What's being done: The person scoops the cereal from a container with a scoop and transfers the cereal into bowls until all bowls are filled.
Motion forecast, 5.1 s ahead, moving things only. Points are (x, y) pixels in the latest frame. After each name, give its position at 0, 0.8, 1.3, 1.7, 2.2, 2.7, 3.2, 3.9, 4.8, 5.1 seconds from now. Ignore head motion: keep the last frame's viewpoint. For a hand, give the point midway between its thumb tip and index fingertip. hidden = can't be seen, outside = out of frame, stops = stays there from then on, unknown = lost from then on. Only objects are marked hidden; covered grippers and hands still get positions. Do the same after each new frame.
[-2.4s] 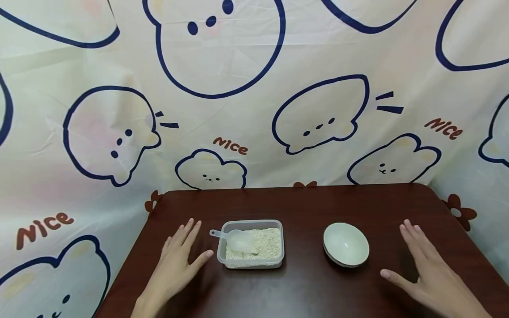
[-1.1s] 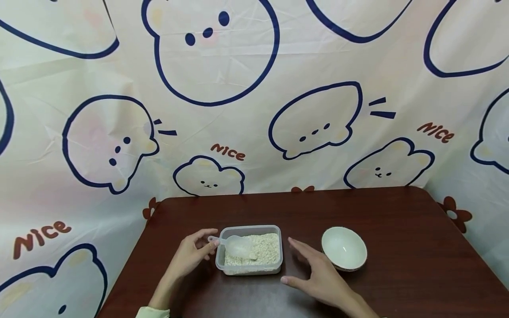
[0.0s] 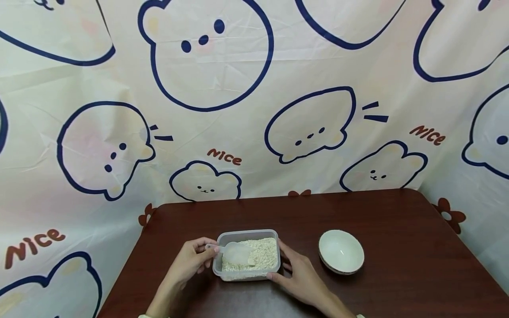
translucent plastic scoop: (233, 253) (234, 252) (236, 253) (239, 253) (242, 252) (241, 252) (238, 249) (240, 241) (280, 234) (295, 236)
left hand: (215, 248) (221, 250) (223, 251) (226, 251) (230, 251) (228, 250) (223, 248) (223, 242) (260, 232) (275, 233)

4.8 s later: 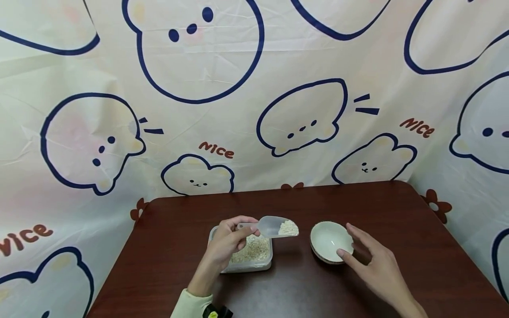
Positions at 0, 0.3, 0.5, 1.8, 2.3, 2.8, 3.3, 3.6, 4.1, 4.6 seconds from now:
translucent plastic scoop: (272, 227) (286, 229) (294, 229) (319, 232) (315, 230) (288, 222) (252, 221) (237, 224) (222, 230) (216, 233)
left hand: (252, 225) (267, 226) (276, 226) (305, 226) (302, 225) (269, 218) (233, 221) (218, 224) (204, 228) (198, 230)
right hand: (336, 236) (346, 240) (347, 244) (343, 248) (342, 248) (346, 239) (325, 237) (309, 240) (284, 248) (268, 250)

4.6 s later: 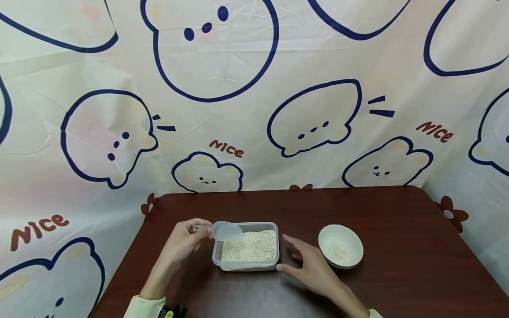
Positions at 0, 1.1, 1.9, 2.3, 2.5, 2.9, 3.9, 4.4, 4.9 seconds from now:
translucent plastic scoop: (224, 231) (243, 236) (251, 238) (249, 238) (247, 237) (243, 237) (237, 229) (253, 225) (282, 225)
left hand: (206, 227) (230, 234) (237, 236) (236, 236) (234, 236) (228, 235) (220, 229) (236, 223) (264, 222)
right hand: (275, 250) (269, 250) (268, 249) (268, 250) (268, 250) (268, 250) (281, 246) (304, 241) (336, 238)

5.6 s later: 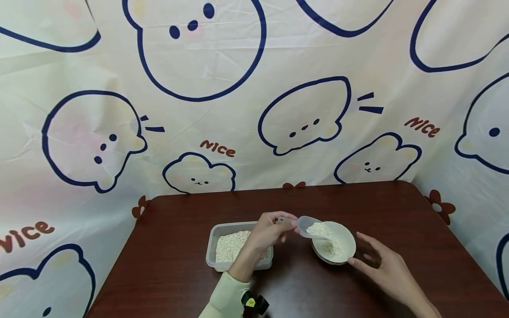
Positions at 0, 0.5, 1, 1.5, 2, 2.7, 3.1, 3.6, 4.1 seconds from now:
translucent plastic scoop: (309, 227) (321, 231) (320, 229) (318, 229) (299, 225) (248, 229) (237, 233) (236, 236) (226, 238)
left hand: (292, 222) (306, 225) (309, 224) (307, 224) (285, 221) (230, 228) (220, 231) (219, 235) (209, 234)
right hand: (346, 245) (343, 249) (343, 249) (343, 248) (346, 240) (318, 239) (310, 242) (287, 247) (270, 251)

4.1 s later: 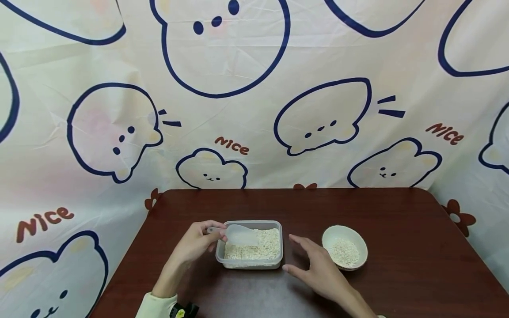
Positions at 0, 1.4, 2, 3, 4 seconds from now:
translucent plastic scoop: (237, 235) (249, 241) (251, 240) (246, 236) (249, 230)
left hand: (220, 230) (237, 238) (241, 239) (230, 235) (232, 228)
right hand: (281, 251) (270, 247) (270, 248) (271, 248) (282, 244)

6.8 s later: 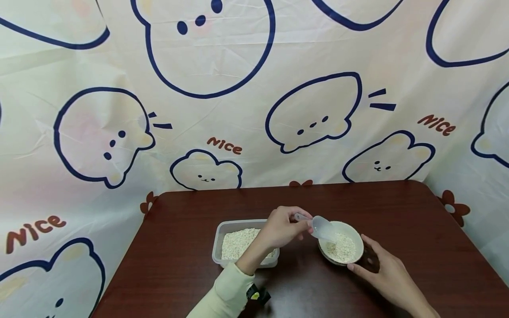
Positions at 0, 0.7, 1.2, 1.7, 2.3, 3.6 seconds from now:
translucent plastic scoop: (320, 227) (298, 222) (263, 217) (235, 223) (218, 228) (235, 234)
left hand: (308, 223) (283, 217) (244, 214) (218, 220) (203, 224) (221, 231)
right hand: (349, 248) (351, 243) (330, 239) (306, 238) (280, 245) (268, 248)

